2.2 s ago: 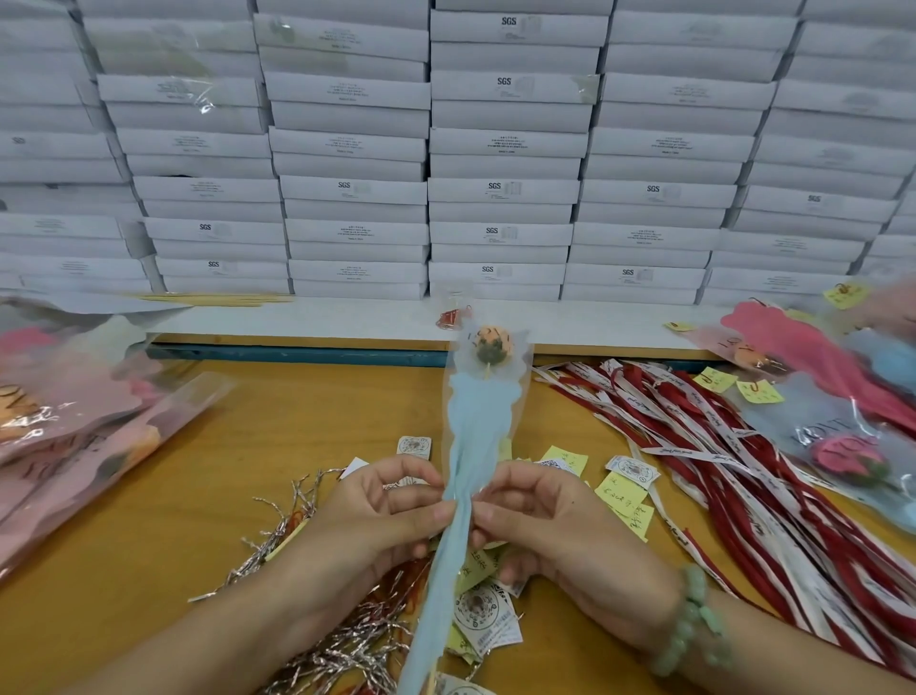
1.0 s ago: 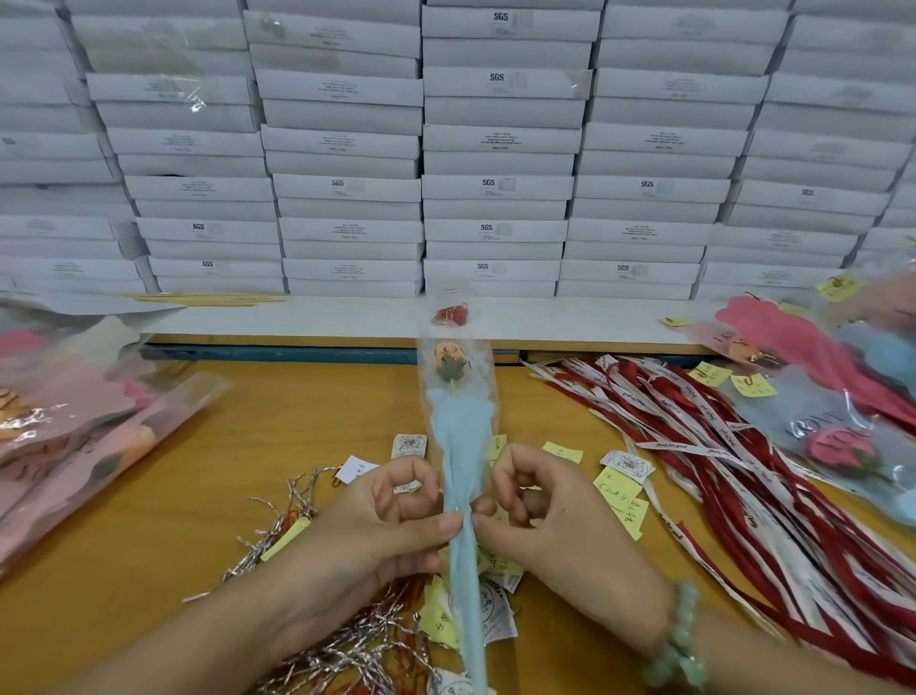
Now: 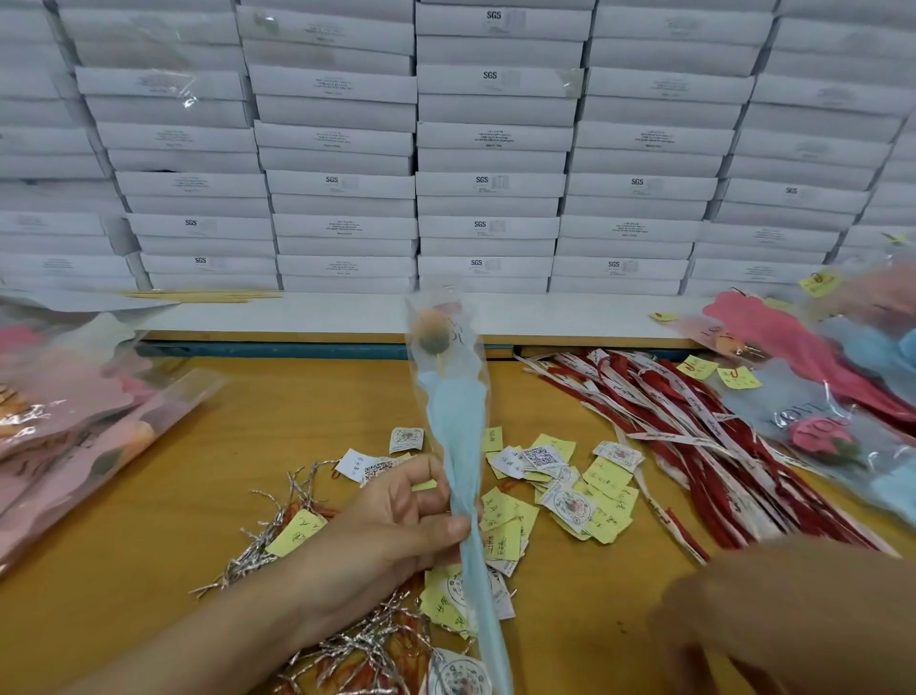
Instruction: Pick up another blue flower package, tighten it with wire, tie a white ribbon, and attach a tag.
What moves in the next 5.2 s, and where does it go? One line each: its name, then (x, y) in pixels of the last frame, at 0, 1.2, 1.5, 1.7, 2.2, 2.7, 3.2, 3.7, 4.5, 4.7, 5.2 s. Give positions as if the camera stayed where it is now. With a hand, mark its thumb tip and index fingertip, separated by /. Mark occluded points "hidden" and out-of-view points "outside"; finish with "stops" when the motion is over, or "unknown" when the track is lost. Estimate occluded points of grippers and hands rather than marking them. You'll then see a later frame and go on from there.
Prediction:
blue-wrapped flower package: hidden hidden hidden hidden hidden (462, 466) (465, 466) (466, 469) (478, 454) (476, 454) (468, 455)
silver twist wire: hidden hidden hidden hidden hidden hidden (460, 508) (468, 512) (474, 493) stops

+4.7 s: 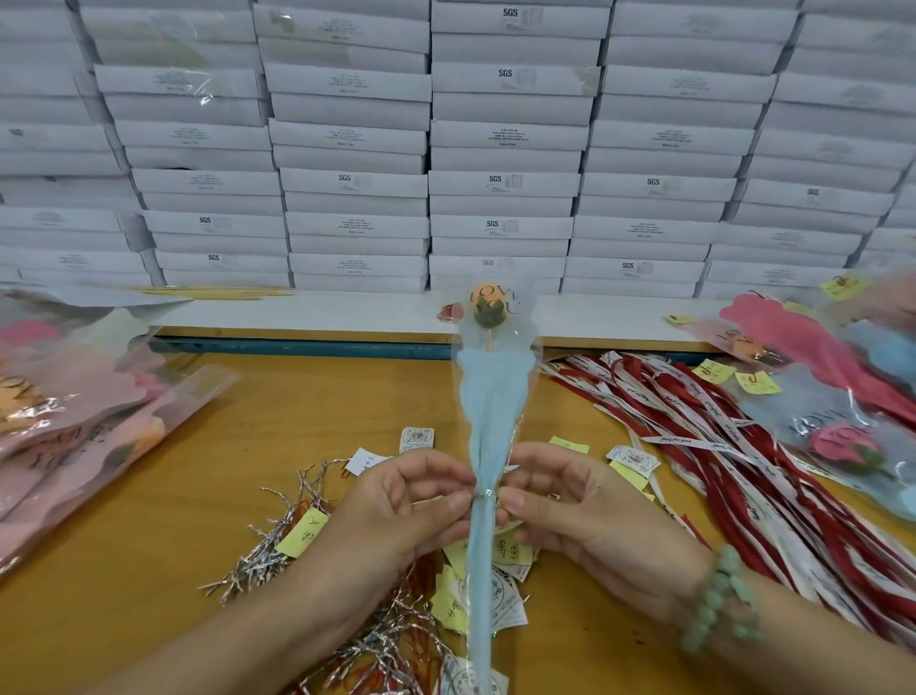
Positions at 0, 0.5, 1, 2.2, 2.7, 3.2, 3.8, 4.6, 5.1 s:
blue-wrapped flower package: (490, 456) (482, 456) (490, 460) (487, 459) (467, 457) (479, 455) (474, 455) (505, 459) (482, 466)
left hand: (476, 503)/(481, 482) (479, 510)/(488, 497) (472, 515)/(494, 501) (491, 517)/(497, 491) (470, 502)/(481, 486) (489, 526)/(486, 506) (485, 524)/(477, 497) (499, 521)/(486, 497) (482, 524)/(475, 464)
right hand: (499, 504)/(475, 468) (495, 506)/(473, 475) (489, 506)/(475, 477) (497, 499)/(483, 485) (484, 515)/(482, 492) (489, 504)/(487, 515) (490, 497)/(481, 519) (463, 549)/(465, 552) (573, 482)/(593, 500)

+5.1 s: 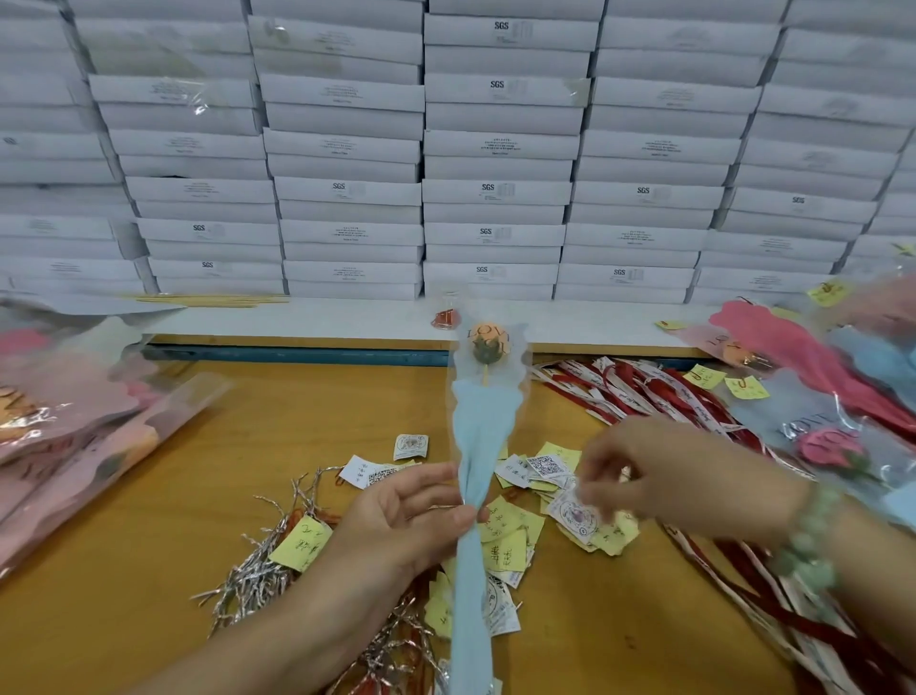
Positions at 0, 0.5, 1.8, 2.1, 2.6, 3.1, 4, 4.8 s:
blue-wrapped flower package: (475, 473) (478, 471) (506, 479) (500, 483) (522, 485) (502, 519) (441, 527) (441, 527)
silver twist wire: hidden hidden hidden hidden (518, 520) (507, 559) (489, 528) (489, 528)
white printed ribbon: (691, 440) (695, 433) (747, 538) (560, 537) (557, 572) (493, 586) (497, 565) (463, 579)
left hand: (475, 530)/(468, 470) (476, 532)/(469, 471) (509, 530)/(507, 470) (507, 534)/(503, 474) (455, 471)/(457, 500) (355, 349)/(361, 382) (247, 291)/(291, 278) (392, 373)/(399, 334)
right hand: (565, 488)/(584, 505) (684, 419)/(703, 427) (499, 499)/(498, 506) (520, 491)/(479, 472) (513, 455)/(501, 448) (496, 458)/(510, 470) (635, 560)/(611, 516) (514, 500)/(468, 424)

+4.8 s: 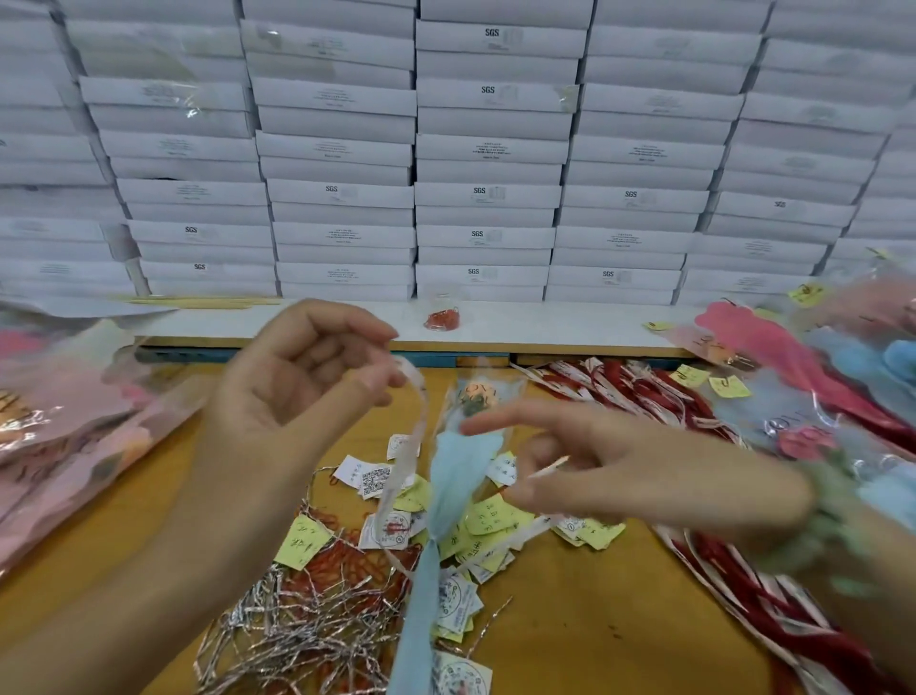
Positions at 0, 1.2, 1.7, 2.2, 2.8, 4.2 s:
white printed ribbon: (451, 562) (458, 560) (420, 570) (416, 563) (451, 490) (453, 475)
left hand: (385, 375)/(392, 338) (474, 486)/(460, 519) (443, 455)/(440, 516) (414, 486)/(444, 545) (442, 465)/(450, 485) (443, 479)/(445, 464)
right hand: (503, 495)/(459, 423) (453, 435)/(414, 391) (458, 425)/(423, 378) (451, 471)/(413, 467) (456, 474)/(463, 463) (457, 471)/(459, 492)

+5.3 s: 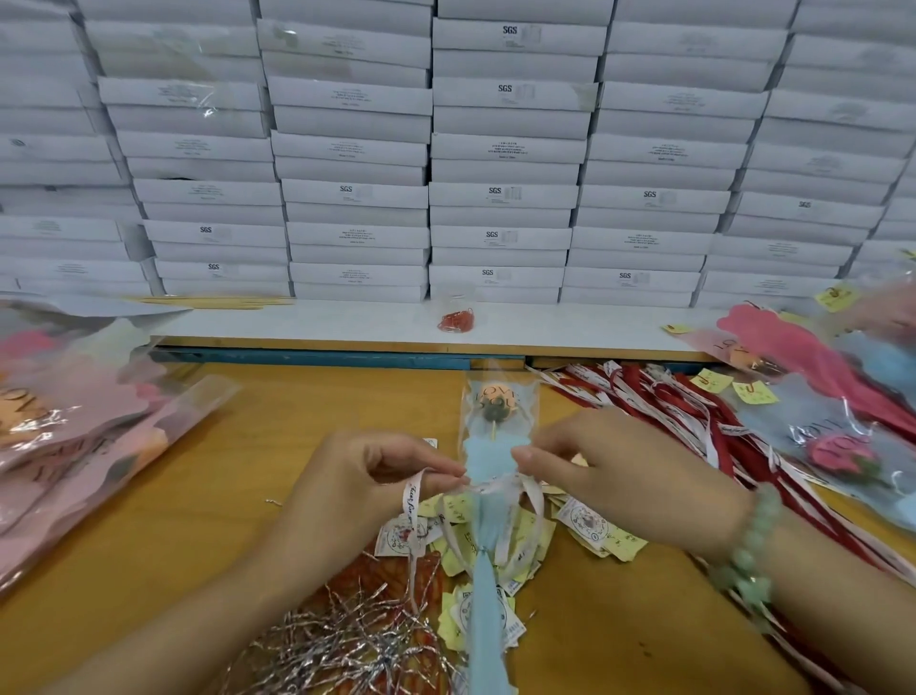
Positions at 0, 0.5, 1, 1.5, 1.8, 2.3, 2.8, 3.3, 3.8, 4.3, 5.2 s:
white printed ribbon: (479, 489) (489, 547) (474, 534) (459, 535) (460, 533) (474, 540) (482, 537) (489, 529) (508, 560) (491, 546) (496, 530)
left hand: (463, 491)/(472, 463) (392, 528)/(399, 524) (333, 499)/(360, 502) (260, 438)/(289, 383) (454, 530)/(449, 508) (462, 547)/(439, 557) (496, 490)/(511, 468) (486, 500)/(505, 482) (521, 541)/(535, 533) (490, 494)/(503, 539) (502, 529)/(495, 518)
right hand: (507, 448)/(540, 489) (583, 525)/(622, 539) (604, 530)/(644, 540) (529, 522)/(530, 501) (490, 528)/(491, 522) (512, 544)/(538, 547) (512, 549)/(544, 548) (505, 475)/(516, 497) (511, 447)/(482, 466) (494, 527)/(502, 515) (479, 532)/(504, 503)

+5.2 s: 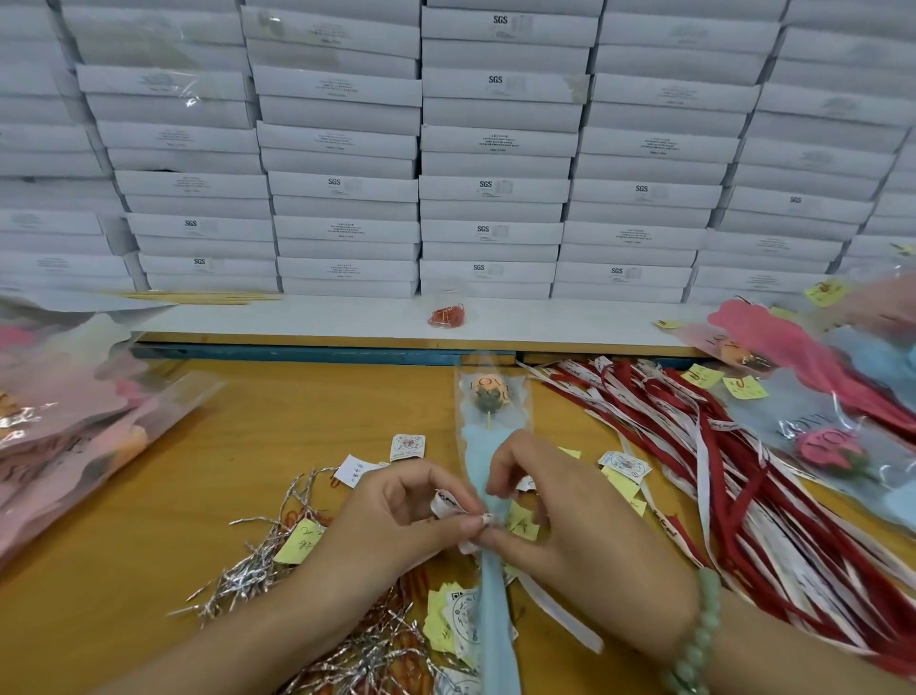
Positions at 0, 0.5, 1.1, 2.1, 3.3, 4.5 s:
blue-wrapped flower package: (494, 519) (494, 519) (494, 519) (494, 519) (494, 519) (532, 502)
white printed ribbon: (482, 527) (493, 523) (534, 534) (520, 546) stops
yellow handwritten tag: (299, 542) (299, 542) (299, 542) (299, 542) (299, 542) (454, 447)
small white tag: hidden hidden hidden (622, 462) (604, 408) hidden
left hand: (489, 527)/(482, 516) (490, 541)/(481, 529) (500, 549)/(483, 539) (459, 512)/(481, 531) (462, 512)/(485, 531) (448, 463)/(450, 424)
right hand: (466, 529)/(491, 500) (482, 518)/(477, 503) (553, 515)/(556, 517) (602, 438)/(607, 437) (589, 404)/(601, 411) (483, 414)/(531, 378)

